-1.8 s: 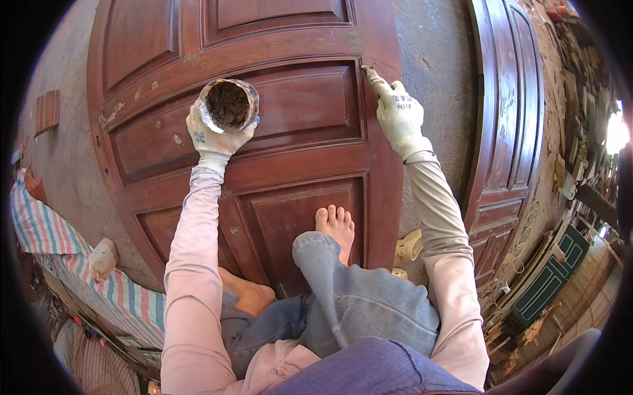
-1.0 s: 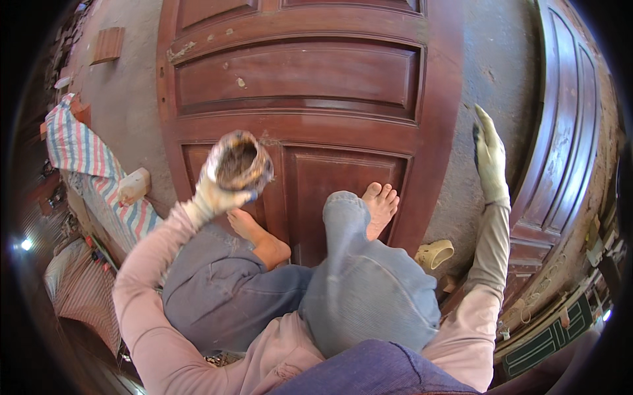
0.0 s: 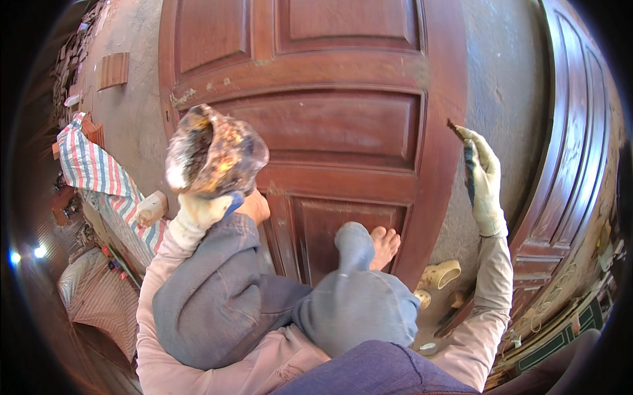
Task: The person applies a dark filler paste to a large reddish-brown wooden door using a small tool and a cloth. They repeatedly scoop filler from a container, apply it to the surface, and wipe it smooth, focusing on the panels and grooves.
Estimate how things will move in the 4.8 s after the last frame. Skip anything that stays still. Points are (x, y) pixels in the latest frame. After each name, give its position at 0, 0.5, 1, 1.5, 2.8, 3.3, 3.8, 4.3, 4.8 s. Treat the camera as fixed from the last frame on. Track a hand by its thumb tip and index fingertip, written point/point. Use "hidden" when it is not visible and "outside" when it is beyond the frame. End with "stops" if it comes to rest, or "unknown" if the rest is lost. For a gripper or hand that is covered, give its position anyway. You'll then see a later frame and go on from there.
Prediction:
small round container of dark filler paste: (215, 153) (220, 28) outside (236, 15) hidden (196, 18) stops
narrow metal putty knife: (454, 128) (385, 167) (273, 36) (246, 4) outside outside outside outside outside
green leafy sprig with thin stem: hidden outside outside outside outside (156, 99) (184, 110) stops
left hand: (232, 196)/(219, 150) (231, 36)/(214, 24) (240, 2)/outside (231, 38)/(208, 11) outside (164, 82)/(154, 97) (179, 49)/(167, 67) stops
right hand: (468, 142)/(457, 130) (391, 182)/(386, 168) (254, 45)/(280, 62) (245, 6)/(253, 26) outside outside outside outside outside

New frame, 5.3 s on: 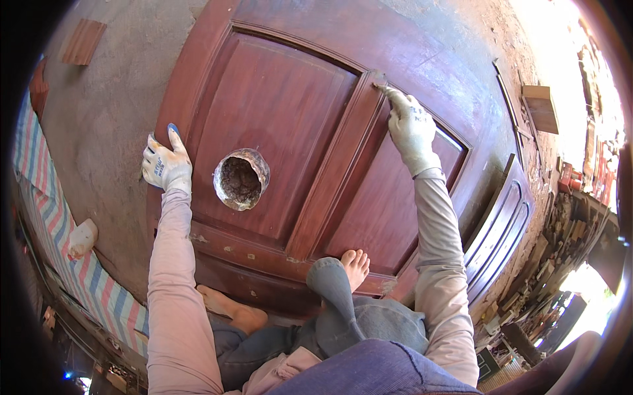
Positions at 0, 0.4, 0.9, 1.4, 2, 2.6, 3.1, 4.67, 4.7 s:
narrow metal putty knife: (382, 88) (380, 76) (380, 76) (383, 84) (359, 65) outside outside (263, 19) (274, 9)
left hand: (172, 127)/(149, 134) (171, 126)/(147, 135) (173, 125)/(150, 133) (174, 125)/(151, 133) (181, 125)/(152, 134) (177, 128)/(164, 140) (181, 127)/(168, 138) stops
right hand: (396, 106)/(387, 83) (394, 100)/(386, 79) (392, 99)/(383, 81) (397, 106)/(389, 88) (373, 84)/(364, 67) outside (289, 6)/outside (274, 18)/(276, 12) (276, 15)/(277, 10)

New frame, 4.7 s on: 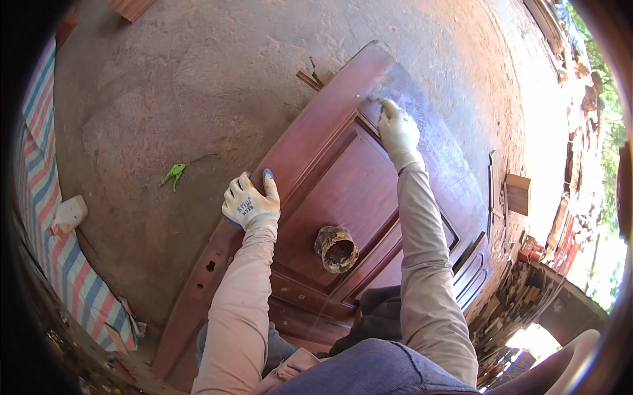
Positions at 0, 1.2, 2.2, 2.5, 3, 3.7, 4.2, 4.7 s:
narrow metal putty knife: (381, 101) (408, 69) (389, 70) (389, 65) (387, 72) (388, 65) (394, 64) (400, 64)
right hand: (383, 110)/(381, 100) (411, 75)/(409, 70) (391, 89)/(387, 73) (399, 76)/(390, 67) (386, 100)/(385, 78) (396, 81)/(391, 70) (382, 77)/(387, 65) (400, 65)/(398, 67)

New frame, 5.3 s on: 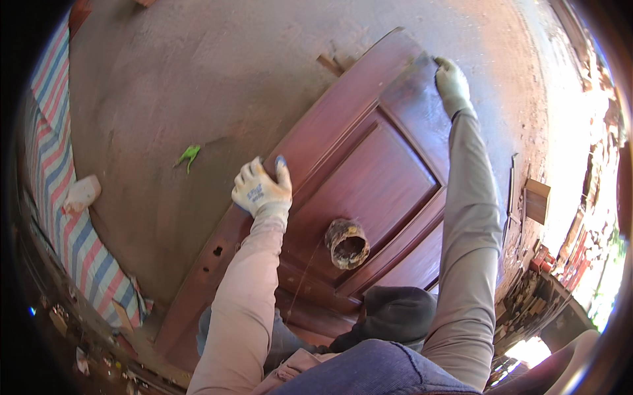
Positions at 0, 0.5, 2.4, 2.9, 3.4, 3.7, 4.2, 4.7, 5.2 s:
small round container of dark filler paste: (347, 244) (347, 244) (347, 244) (347, 244) (347, 244) (347, 244) (342, 229) (364, 238) (366, 234)
narrow metal putty knife: (436, 60) (407, 126) (406, 268) (417, 232) (387, 206) (394, 210) (385, 223) (367, 240) (380, 244)
right hand: (441, 67)/(434, 60) (415, 137)/(406, 120) (407, 280)/(411, 270) (419, 244)/(420, 232) (387, 226)/(387, 206) (398, 227)/(394, 211) (394, 237)/(390, 221) (370, 253)/(369, 245) (361, 247)/(360, 239)

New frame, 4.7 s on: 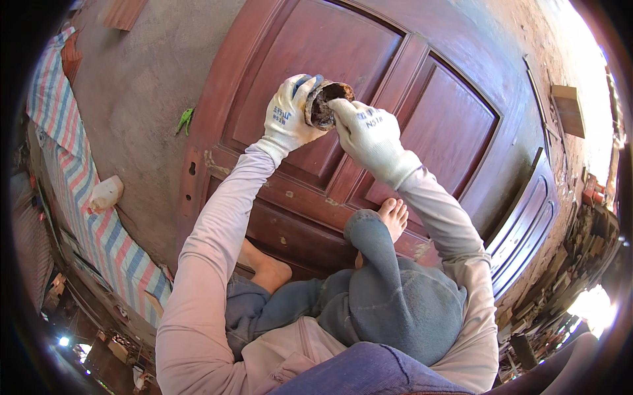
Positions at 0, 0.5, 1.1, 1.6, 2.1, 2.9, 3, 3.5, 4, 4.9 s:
small round container of dark filler paste: (327, 104) (329, 99) (337, 95) (404, 106) (420, 123) (454, 128) (453, 125) (444, 113) stops
narrow metal putty knife: (329, 103) (345, 100) (365, 98) (400, 107) (411, 128) (479, 121) (484, 121) (507, 120) (502, 126) (498, 119)
left hand: (329, 120)/(317, 77) (330, 120)/(317, 76) (337, 116)/(317, 70) (395, 121)/(393, 76) (406, 137)/(416, 94) (438, 140)/(451, 104) (436, 136)/(447, 99) (438, 134)/(436, 86) (435, 134)/(433, 85) (434, 134)/(429, 85)
right hand: (341, 119)/(336, 110) (332, 119)/(325, 108) (383, 99)/(365, 98) (413, 119)/(409, 110) (421, 129)/(414, 129) (447, 150)/(446, 139) (446, 153)/(445, 145) (510, 132)/(508, 122) (508, 146)/(504, 127) (512, 133)/(502, 117)

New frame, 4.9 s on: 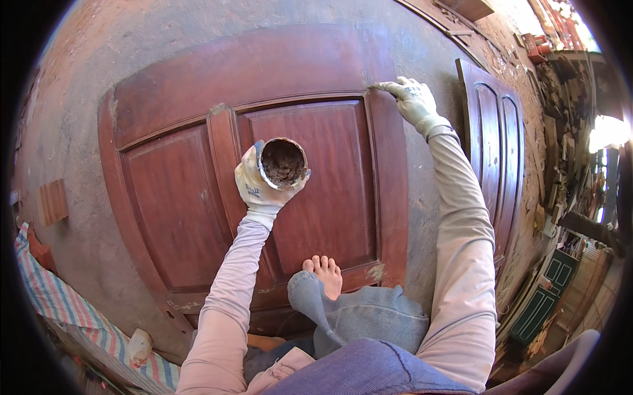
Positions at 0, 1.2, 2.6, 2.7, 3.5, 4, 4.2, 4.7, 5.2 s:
small round container of dark filler paste: (282, 163) (288, 167) (285, 167) (287, 167) (293, 159) (288, 221) (229, 293) (188, 327) (190, 323)
narrow metal putty knife: (374, 88) (363, 29) (374, 74) (374, 74) (380, 86) (392, 87) (386, 84) (356, 98) (346, 103)
left hand: (307, 174)/(260, 142) (310, 176)/(264, 144) (309, 178)/(261, 143) (310, 178)/(262, 142) (311, 168)/(275, 143) (297, 238)/(271, 201) (240, 305)/(215, 273) (209, 333)/(172, 320) (211, 330)/(173, 316)
right hand: (399, 90)/(377, 82) (380, 42)/(363, 28) (392, 84)/(380, 70) (389, 89)/(376, 74) (403, 91)/(384, 84) (415, 106)/(395, 85) (415, 106)/(392, 83) (373, 115)/(358, 96) (362, 124)/(346, 104)

